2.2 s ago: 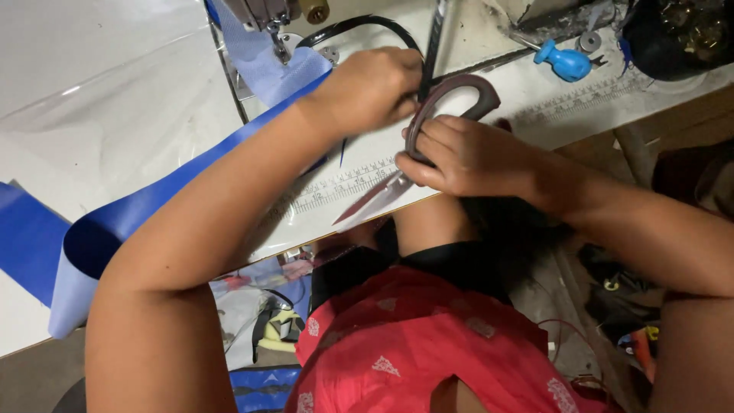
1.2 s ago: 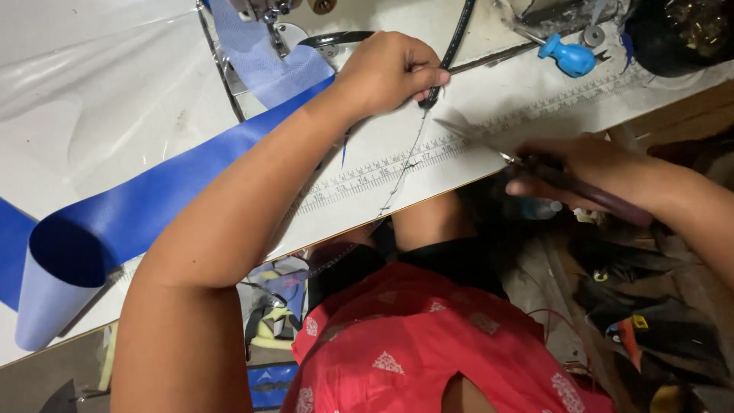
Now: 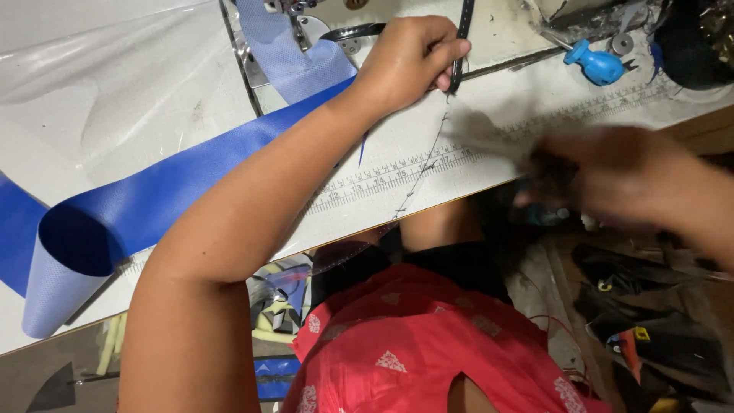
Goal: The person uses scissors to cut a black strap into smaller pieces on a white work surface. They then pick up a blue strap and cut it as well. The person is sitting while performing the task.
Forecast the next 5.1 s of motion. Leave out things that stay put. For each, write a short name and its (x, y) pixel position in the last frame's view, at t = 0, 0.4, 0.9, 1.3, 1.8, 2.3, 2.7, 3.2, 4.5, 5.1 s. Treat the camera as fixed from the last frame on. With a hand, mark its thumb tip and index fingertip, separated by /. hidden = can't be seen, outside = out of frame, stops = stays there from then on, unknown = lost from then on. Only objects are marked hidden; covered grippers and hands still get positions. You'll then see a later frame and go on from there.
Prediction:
large scissors with maroon handles: (539, 164) (469, 203) (430, 158) (432, 148) (523, 166) (553, 147) (561, 143) (555, 138) (450, 123) (476, 145)
thin black strap: (464, 25) (494, 67) (487, 43) (477, 26) (475, 34) (472, 35) (472, 38) (474, 37) (497, 23) (425, 3)
left hand: (469, 50)/(451, 72) (451, 119)/(448, 87) (443, 86)/(429, 89) (460, 59)/(425, 66) (460, 65)/(431, 83) (459, 63)/(428, 80) (462, 64)/(431, 81) (463, 67)/(432, 83) (446, 66)/(433, 74) (423, 11)/(421, 23)
right hand: (525, 200)/(538, 178) (467, 186)/(456, 182) (438, 163)/(421, 150) (436, 151)/(426, 143) (492, 197)/(498, 159) (553, 161)/(536, 146) (541, 169)/(548, 147) (555, 156)/(547, 141) (453, 122)/(441, 114) (487, 162)/(467, 128)

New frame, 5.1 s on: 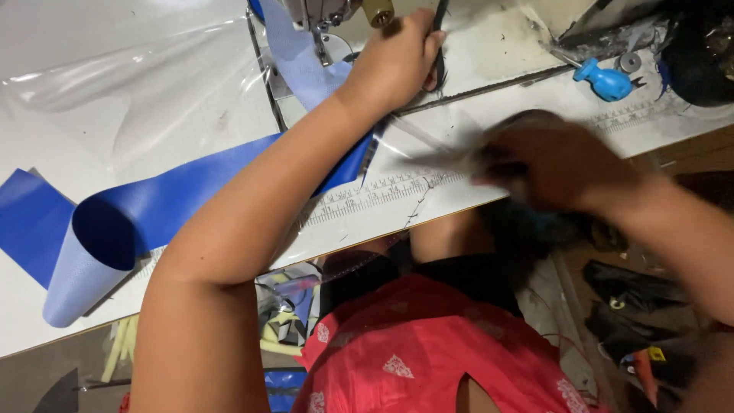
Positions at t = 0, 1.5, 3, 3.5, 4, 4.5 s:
large scissors with maroon handles: (487, 161) (538, 110) (460, 150) (463, 133) (468, 138) (439, 186)
thin black strap: (440, 29) (445, 23) (486, 40) (463, 19) (457, 10) (486, 37)
left hand: (439, 36)/(436, 46) (444, 37)/(440, 49) (443, 82)/(431, 86) (448, 51)/(426, 62) (443, 40)/(429, 50) (448, 77)/(425, 49)
right hand: (498, 177)/(479, 144) (553, 125)/(537, 105) (472, 144)/(448, 132) (467, 120)/(451, 124) (453, 121)/(455, 130) (431, 179)/(428, 175)

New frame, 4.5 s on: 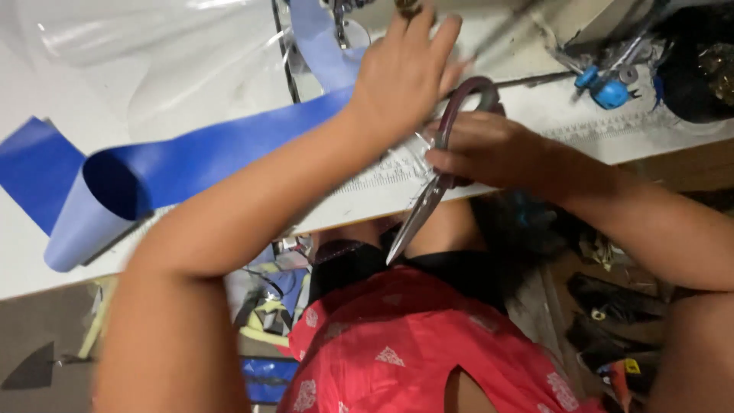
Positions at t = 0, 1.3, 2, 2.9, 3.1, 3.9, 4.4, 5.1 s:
large scissors with maroon handles: (442, 172) (539, 184) (518, 141) (517, 152) (517, 150) (506, 144) (507, 143) (484, 153)
thin black strap: (495, 37) (465, 42) (452, 38) (456, 37) (455, 38) (456, 37) (457, 37) (451, 35)
wide blue fabric strip: (189, 164) (178, 125) (171, 123) stops
clear plastic sheet: (201, 69) (222, 61) (206, 66) stops
left hand: (458, 72)/(439, 43) (426, 97)/(414, 97) (425, 88)/(408, 105) (425, 89)/(405, 107) (425, 89)/(406, 107) (427, 88)/(407, 106) (428, 88)/(405, 109) (430, 80)/(408, 99)
right hand: (435, 165)/(432, 160) (519, 215)/(525, 185) (508, 122)/(521, 151) (501, 173)/(516, 160) (513, 160)/(510, 153) (496, 150)/(508, 159) (484, 176)/(518, 158) (497, 179)/(489, 146)

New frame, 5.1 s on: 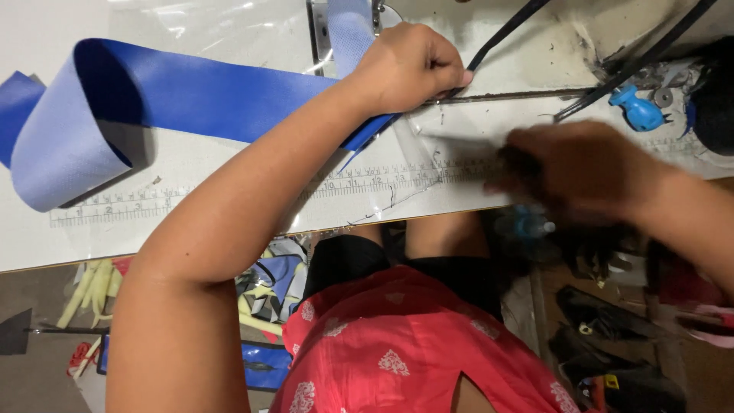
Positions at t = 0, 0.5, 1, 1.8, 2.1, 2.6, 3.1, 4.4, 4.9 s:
large scissors with maroon handles: (516, 161) (567, 129) (578, 127) (578, 127) (578, 127) (578, 127) (578, 127) (604, 185) (505, 163)
thin black strap: (505, 31) (517, 36) (490, 15) (549, 36) (531, 41) (490, 17) (495, 17) (472, 24) (462, 31)
wide blue fabric strip: (186, 94) (186, 94) (186, 94) (185, 89) (187, 39) (188, 40) (190, 41) (178, 54) (178, 54)
clear plastic sheet: (232, 34) (232, 34) (232, 34) (227, 42) (187, 104) (196, 112) (201, 120) stops
left hand: (472, 78)/(445, 96) (459, 87)/(444, 87) (457, 67)/(427, 79) (407, 129)/(405, 79) (378, 135)/(369, 113) (381, 158)/(392, 98) (387, 141)/(394, 110) (433, 80)/(413, 86) (435, 78)/(420, 84)
right hand: (526, 189)/(521, 154) (579, 166)/(576, 125) (453, 121)/(461, 121) (409, 150)/(398, 147) (411, 135)/(425, 75) (417, 83)/(412, 78) (414, 73)/(412, 70) (612, 212)/(588, 165) (488, 179)/(491, 173)

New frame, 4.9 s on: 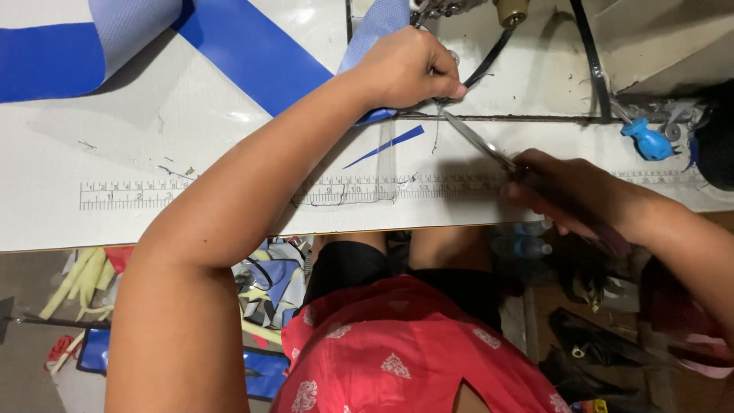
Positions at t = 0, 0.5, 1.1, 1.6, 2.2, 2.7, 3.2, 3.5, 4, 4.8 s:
large scissors with maroon handles: (530, 178) (523, 170) (518, 165) (536, 149) (535, 162) (535, 162) (535, 162) (535, 162) (545, 153) (523, 128)
thin black strap: (495, 52) (492, 54) (491, 53) (516, 62) (517, 40) (518, 36) (490, 37) (510, 42) (483, 44) (476, 34)
clear plastic sheet: (235, 115) (235, 115) (235, 115) (235, 115) (235, 115) (238, 112) (235, 102) stops
left hand: (466, 93)/(451, 98) (465, 92)/(449, 97) (466, 92)/(444, 98) (449, 114)/(417, 95) (408, 147)/(406, 159) (400, 153)/(395, 170) (416, 144)/(384, 158) (423, 101)/(417, 70) (452, 72)/(439, 71) (450, 66)/(445, 62)
right hand: (512, 193)/(513, 188) (505, 186)/(510, 183) (506, 166)/(508, 177) (532, 159)/(540, 129) (450, 72)/(452, 72) (461, 48)/(460, 56) (472, 38)/(473, 39) (474, 104)/(481, 90) (562, 210)/(552, 133) (513, 154)/(513, 142)

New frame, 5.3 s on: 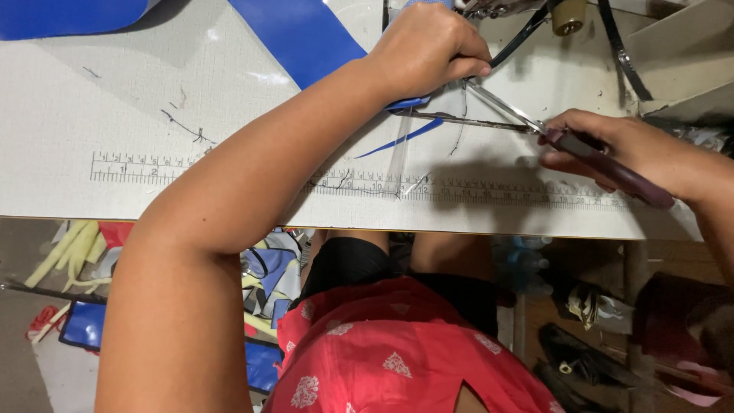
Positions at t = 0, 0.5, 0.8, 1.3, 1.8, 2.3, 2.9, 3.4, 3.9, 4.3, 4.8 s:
large scissors with maroon handles: (559, 139) (556, 134) (554, 128) (583, 137) (593, 121) (593, 121) (593, 121) (593, 121) (593, 121) (576, 122) (577, 121)
thin black strap: (520, 38) (521, 37) (522, 43) (520, 46) (524, 31) (520, 32) (527, 52) (520, 47) (522, 54) (529, 63) (525, 55)
wide blue fabric strip: (284, 28) (284, 28) (284, 28) (284, 28) (284, 28) outside outside outside outside outside (301, 4)
clear plastic sheet: (262, 83) (262, 83) (262, 83) (262, 83) (262, 83) (266, 70) (265, 57) (268, 57) (262, 48) (259, 48) (254, 46)
left hand: (489, 70)/(483, 67) (490, 69)/(482, 65) (491, 70)/(483, 69) (461, 102)/(441, 80) (441, 132)/(454, 110) (420, 143)/(419, 151) (426, 76)/(420, 82) (435, 97)/(456, 66) (427, 109)/(452, 79) (428, 106)/(445, 87) (451, 77)/(433, 71)
right hand: (546, 164)/(543, 153) (536, 157)/(538, 146) (530, 158)/(541, 132) (572, 159)/(576, 133) (465, 70)/(469, 61) (485, 32)/(484, 47) (476, 76)/(476, 64) (469, 74)/(472, 61) (468, 76)/(471, 67) (578, 157)/(585, 121) (601, 178)/(592, 103)

